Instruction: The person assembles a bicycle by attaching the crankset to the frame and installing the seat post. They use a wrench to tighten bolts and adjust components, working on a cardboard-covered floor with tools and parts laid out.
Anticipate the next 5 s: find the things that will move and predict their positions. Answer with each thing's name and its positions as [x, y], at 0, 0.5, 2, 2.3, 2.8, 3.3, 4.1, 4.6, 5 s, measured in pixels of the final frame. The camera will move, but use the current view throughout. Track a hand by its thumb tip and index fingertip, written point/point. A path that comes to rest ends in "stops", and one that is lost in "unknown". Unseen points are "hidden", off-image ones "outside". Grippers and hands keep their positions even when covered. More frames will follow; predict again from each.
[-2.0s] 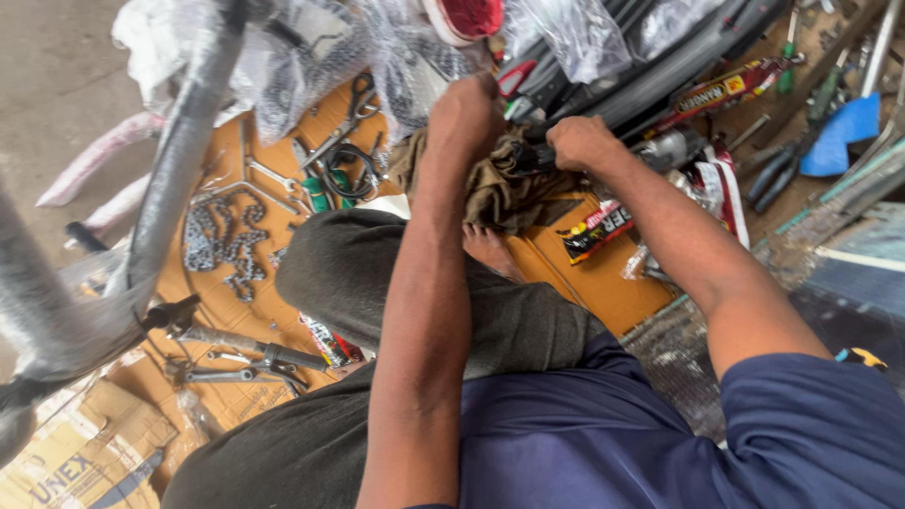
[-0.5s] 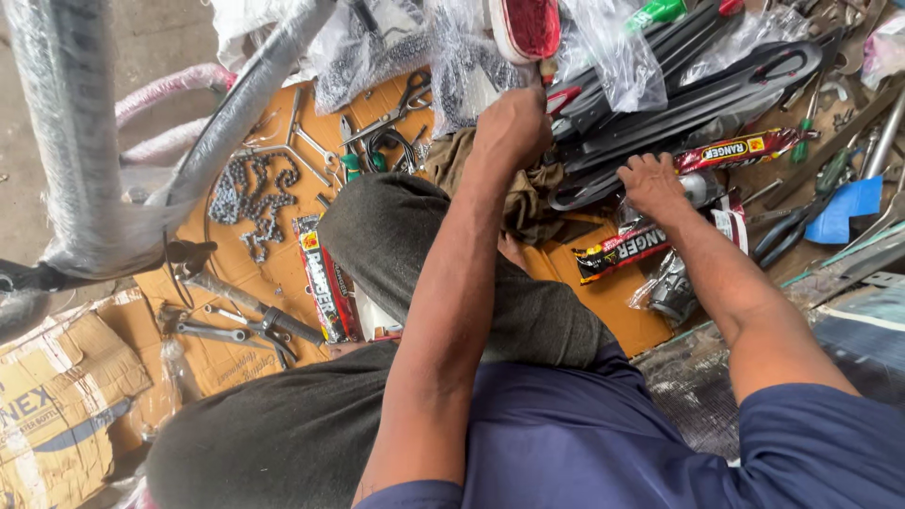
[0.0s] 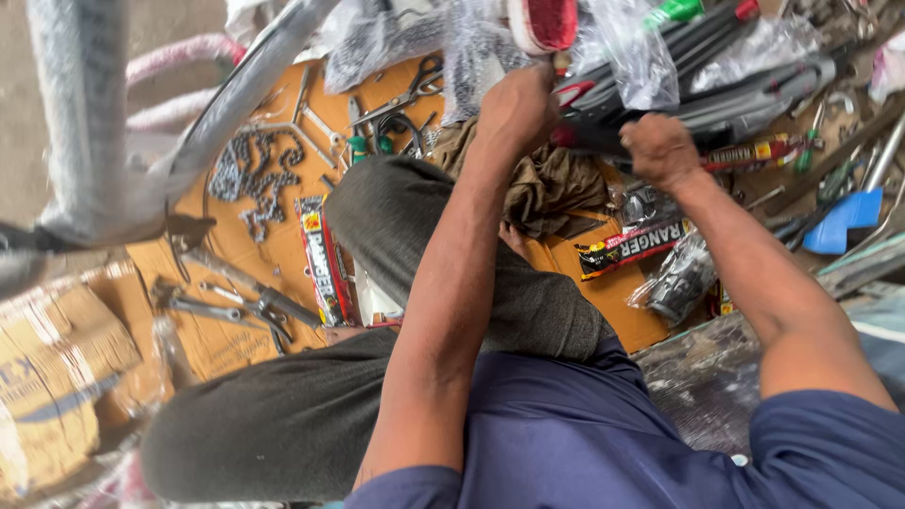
black mudguard with red reflector: [707, 110] [446, 1] [359, 255] stops
black brake cable: hidden hidden hidden [254, 257] [254, 257] [254, 257] [236, 297] [240, 276] [273, 212]
left hand: [546, 94]/[547, 89] [341, 102]/[302, 85] [263, 290]/[258, 287] [280, 282]/[273, 281] [281, 301]/[282, 298] [286, 299]/[280, 294] [160, 310]/[173, 299] [153, 295]/[159, 289] [207, 247]/[196, 263]
right hand: [630, 137]/[629, 140] outside [172, 161]/[149, 153] [152, 205]/[115, 180] [157, 234]/[148, 221] [256, 298]/[259, 290] [272, 295]/[278, 290] [280, 309]/[289, 298] [277, 262]/[265, 235]

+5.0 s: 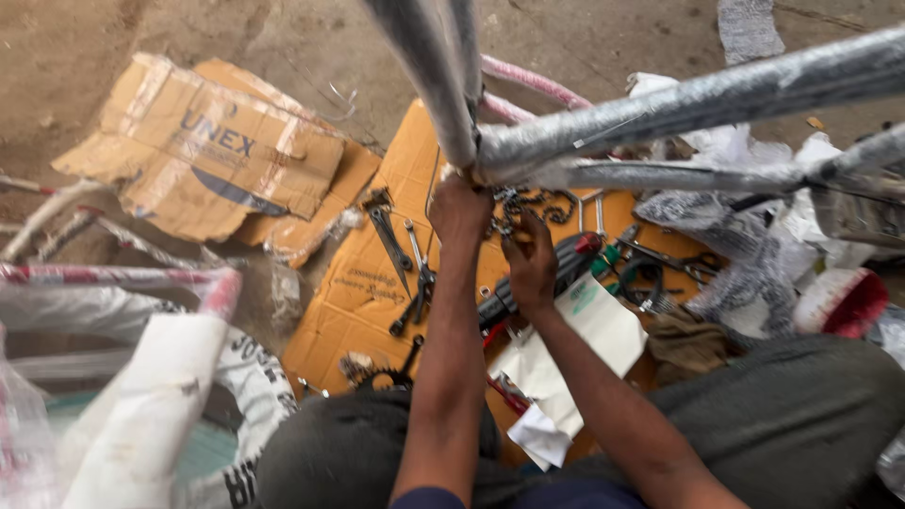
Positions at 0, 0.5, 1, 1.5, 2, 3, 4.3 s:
black brake caliper: hidden hidden hidden hidden [341, 472] [359, 437] [329, 414]
black brake cable: [502, 198] [493, 195] [520, 222] [453, 209] stops
left hand: [487, 188]/[461, 185] [497, 264]/[472, 227] [486, 263]/[451, 237] [365, 303]/[356, 301] [308, 390]/[306, 380] [321, 415]/[316, 408] [343, 405]/[321, 407]
right hand: [507, 244]/[521, 220] [539, 263]/[543, 247] [552, 262]/[552, 250] [386, 311]/[361, 293] [371, 368]/[350, 353] [383, 348]/[371, 337] [487, 286]/[482, 282]

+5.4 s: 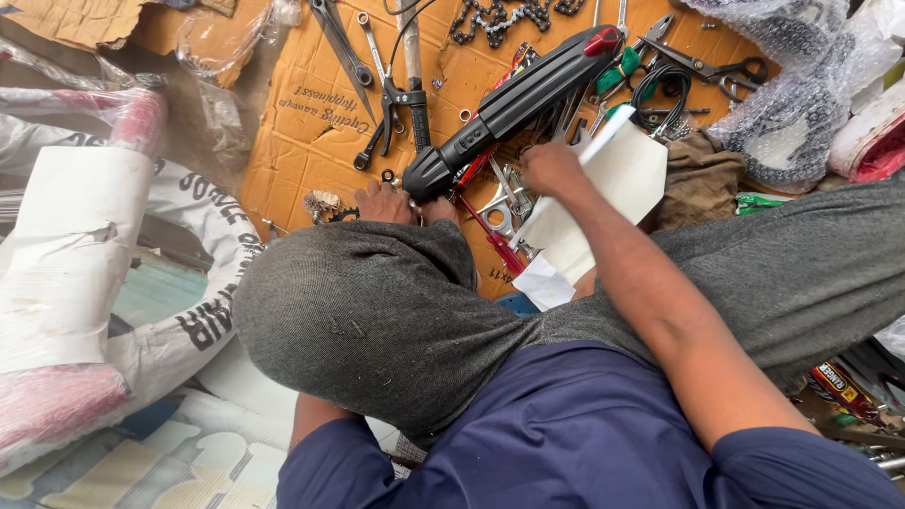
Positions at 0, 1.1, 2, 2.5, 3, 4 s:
white paper sheet: [601, 198] [605, 231] [618, 243] [675, 178] hidden hidden
black brake caliper: [396, 191] [576, 108] [555, 81] [562, 78] [549, 67] [580, 31]
left hand: [410, 195]/[397, 193] [527, 3]/outside [580, 69]/[539, 49] [580, 91]/[538, 61] [581, 60]/[524, 54] [584, 53]/[575, 15]
right hand: [528, 170]/[527, 164] [608, 192]/[620, 177] [613, 249]/[607, 245] [657, 176]/[652, 162] [769, 24]/[785, 14] [596, 186]/[601, 180]

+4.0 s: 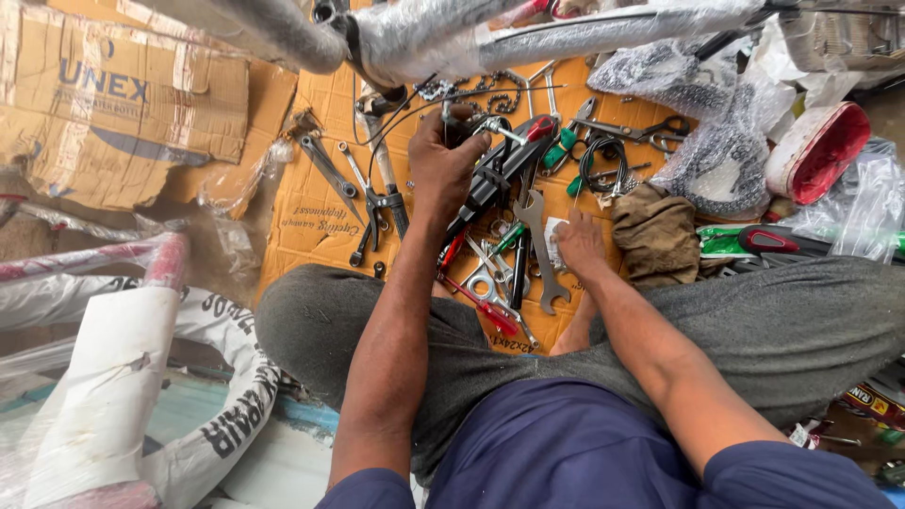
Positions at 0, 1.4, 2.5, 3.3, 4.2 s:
black brake caliper: [467, 127] [510, 143] [509, 182] [544, 203] [540, 212]
left hand: [485, 139]/[471, 113] [519, 144]/[517, 138] [497, 194]/[535, 132] [565, 212]/[564, 208] [513, 169]/[585, 209]
right hand: [559, 237]/[562, 231] [539, 180]/[532, 171] [562, 172]/[556, 145] [582, 195]/[594, 188] [568, 199]/[559, 168]

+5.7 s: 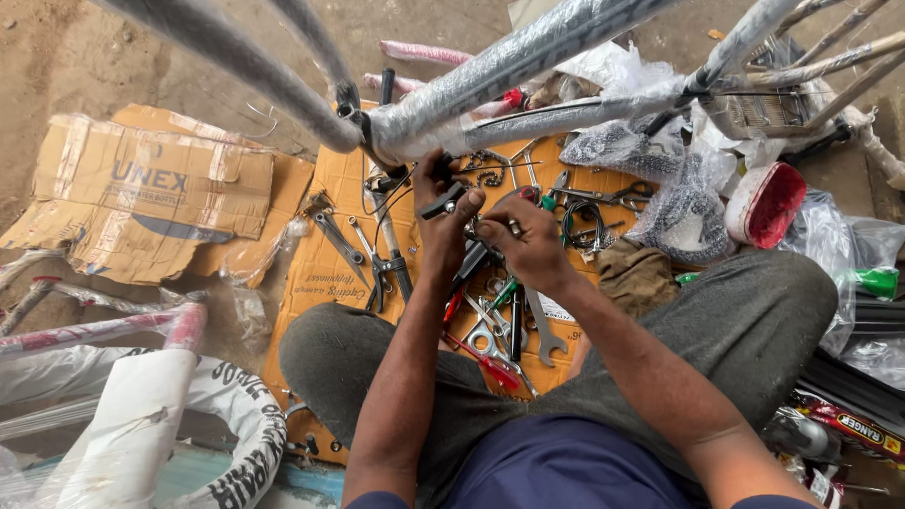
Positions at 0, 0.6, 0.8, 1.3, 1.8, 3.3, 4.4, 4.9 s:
black brake caliper: [464, 212] [467, 215] [467, 214] [466, 209] [467, 208] [467, 208] [441, 203] [376, 214]
left hand: [482, 195]/[440, 153] [481, 194]/[452, 159] [486, 196]/[452, 158] [485, 187]/[454, 157] [480, 179]/[476, 166] [480, 180]/[462, 153] [434, 171]/[425, 153] [351, 185]/[347, 170]
right hand: [483, 230]/[487, 229] [482, 235]/[480, 232] [483, 229]/[483, 231] [478, 218]/[491, 230] [485, 227]/[485, 222] [487, 227]/[487, 222] [477, 239]/[482, 240] [510, 267]/[500, 258]

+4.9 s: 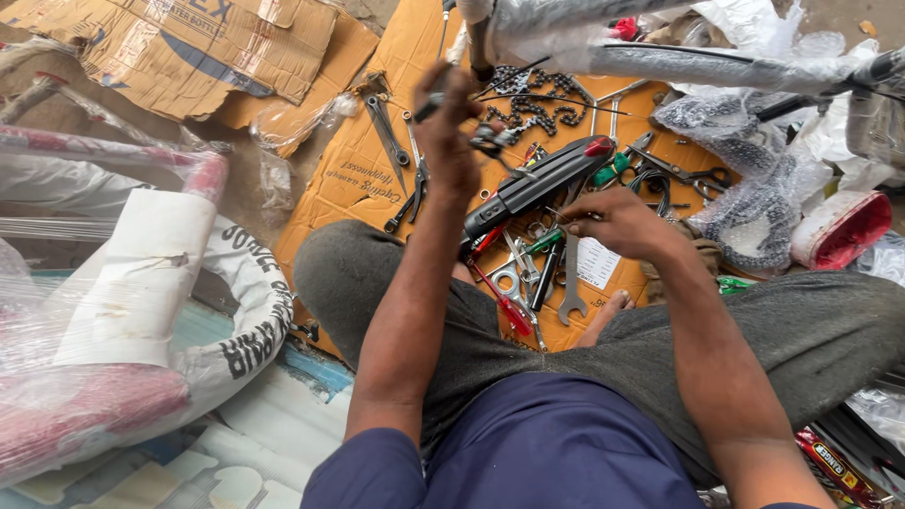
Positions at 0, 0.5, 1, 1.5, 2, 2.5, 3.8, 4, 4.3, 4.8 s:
black brake caliper: [470, 127] [416, 117] [426, 112] [442, 114] [420, 123] [406, 116] [422, 112] stops
small silver wrench: hidden hidden [550, 121] [593, 127] [505, 153] [487, 140] [461, 131] [457, 128] stops
left hand: [462, 83]/[448, 65] [366, 70]/[367, 52] [420, 81]/[404, 66] [432, 78]/[419, 71] [375, 75]/[383, 71] [350, 73]/[371, 70] [404, 70]/[380, 56] [403, 69]/[380, 55] [404, 66]/[380, 53] [412, 64]/[383, 51]
right hand: [576, 230]/[567, 217] [525, 140]/[519, 137] [573, 87]/[561, 90] [624, 101]/[616, 98] [537, 146]/[554, 101] [518, 166]/[504, 131] [473, 135]/[474, 125] [463, 131]/[465, 125] stops

